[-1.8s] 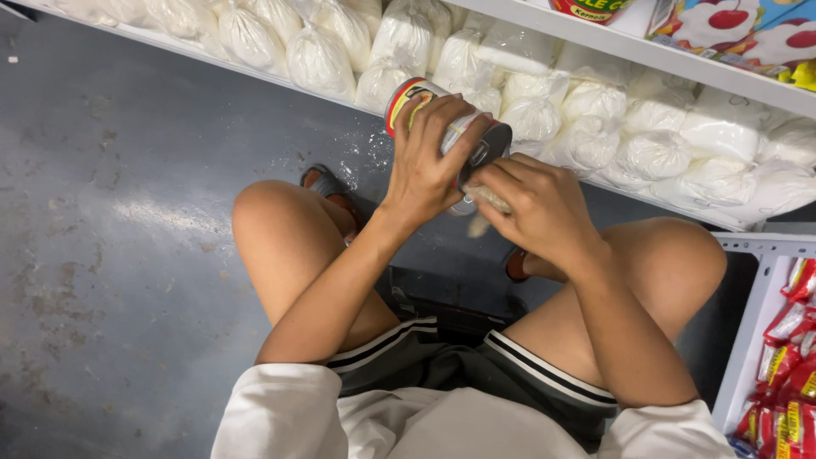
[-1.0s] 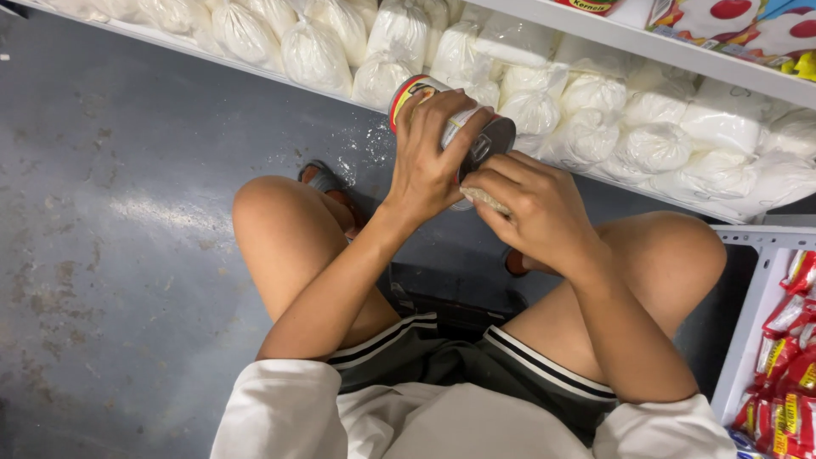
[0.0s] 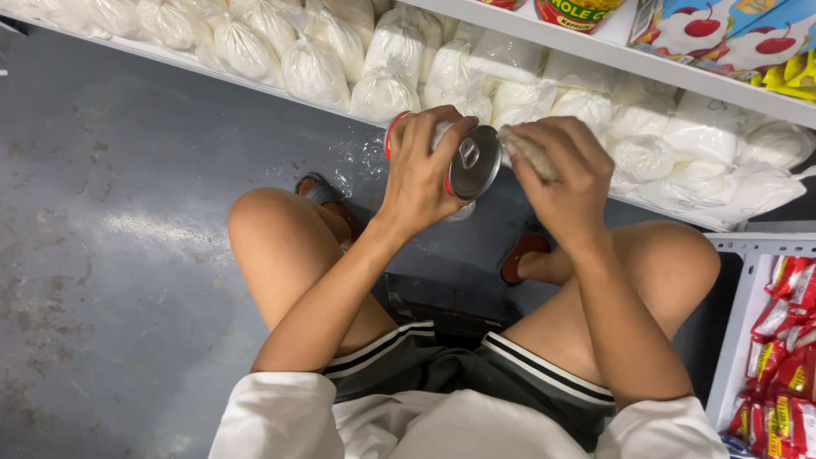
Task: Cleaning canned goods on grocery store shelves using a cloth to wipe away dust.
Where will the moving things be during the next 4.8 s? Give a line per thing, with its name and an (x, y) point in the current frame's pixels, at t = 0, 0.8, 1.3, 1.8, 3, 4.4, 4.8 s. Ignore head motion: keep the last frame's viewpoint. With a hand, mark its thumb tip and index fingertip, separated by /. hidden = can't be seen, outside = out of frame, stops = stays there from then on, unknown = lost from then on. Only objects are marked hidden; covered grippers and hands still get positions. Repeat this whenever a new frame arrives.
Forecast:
beige cleaning cloth: (528, 153) (498, 130) (464, 238) (574, 94) (547, 30) (579, 119) (554, 131)
red and yellow corn can: (446, 153) (453, 162) (459, 156) outside outside hidden hidden
red and yellow corn can: hidden hidden hidden (478, 149) (478, 149) (478, 149) (436, 159)
left hand: (482, 171)/(476, 117) (491, 188)/(460, 116) (509, 178)/(442, 106) outside outside unknown
right hand: (515, 140)/(512, 127) (491, 148)/(500, 105) (499, 113)/(461, 135) (584, 62)/(566, 98) (538, 67)/(569, 9) (573, 109)/(584, 98) (560, 123)/(569, 109)

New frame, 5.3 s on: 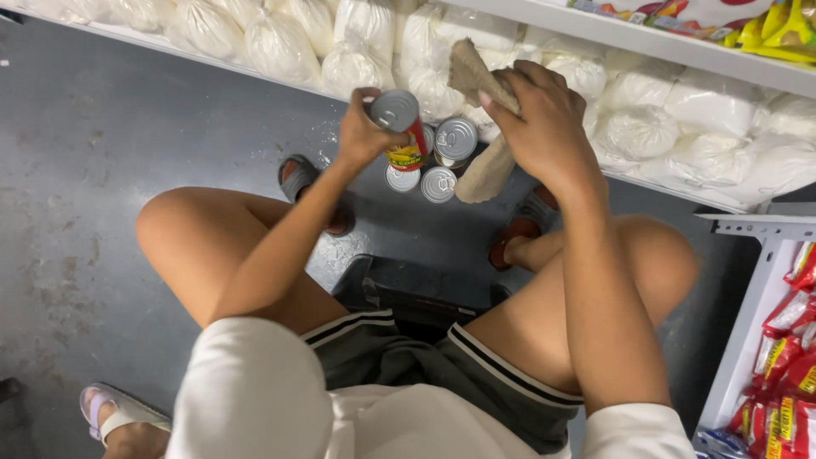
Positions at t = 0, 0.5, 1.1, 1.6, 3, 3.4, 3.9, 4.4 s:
beige cleaning cloth: (485, 108) (480, 89) (428, 144) (498, 138) (496, 122) (541, 28) outside outside
red and yellow corn can: (400, 129) (408, 188) (400, 220) (410, 177) hidden outside outside outside
left hand: (410, 142)/(381, 96) (384, 143)/(412, 148) (431, 201)/(428, 161) (447, 211)/(414, 127) unknown
right hand: (485, 98)/(500, 79) (486, 99)/(496, 117) (469, 149)/(482, 184) (541, 102)/(522, 96) (542, 42)/(511, 87) (538, 25)/(511, 56) outside outside

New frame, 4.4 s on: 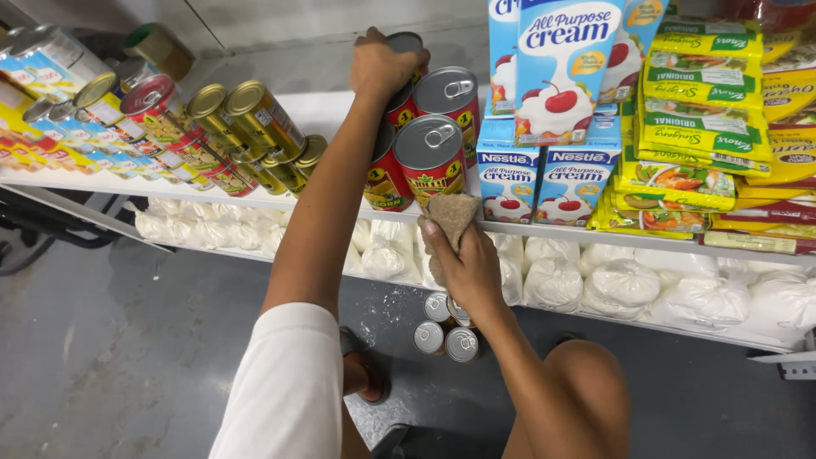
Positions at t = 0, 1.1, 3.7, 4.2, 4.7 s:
beige cleaning cloth: (449, 223) (481, 242) hidden hidden hidden
red and yellow corn can: (459, 311) (459, 311) hidden (423, 286) (387, 317)
left hand: (422, 57)/(385, 47) (446, 229)/(450, 202) (413, 298)/(408, 280) (404, 284)/(401, 270) (406, 328)/(367, 290)
right hand: (431, 227)/(438, 226) (463, 257)/(480, 256) unknown

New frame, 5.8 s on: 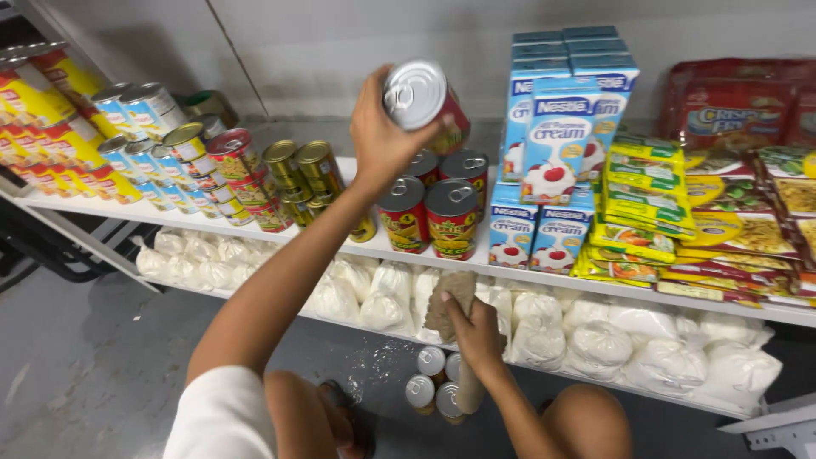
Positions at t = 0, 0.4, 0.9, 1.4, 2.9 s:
beige cleaning cloth: (453, 310) (455, 299) (448, 296) (448, 303) (454, 355)
red and yellow corn can: (426, 106) (461, 107) (460, 136) (470, 153) (470, 153)
left hand: (444, 123)/(392, 71) (475, 111)/(442, 83) (474, 149)/(447, 126) (478, 138)/(439, 122) (426, 417)/(403, 385)
right hand: (446, 298)/(450, 321) (446, 298)/(455, 319) (437, 300)/(450, 322) (439, 309)/(450, 331) (446, 334)/(462, 333)

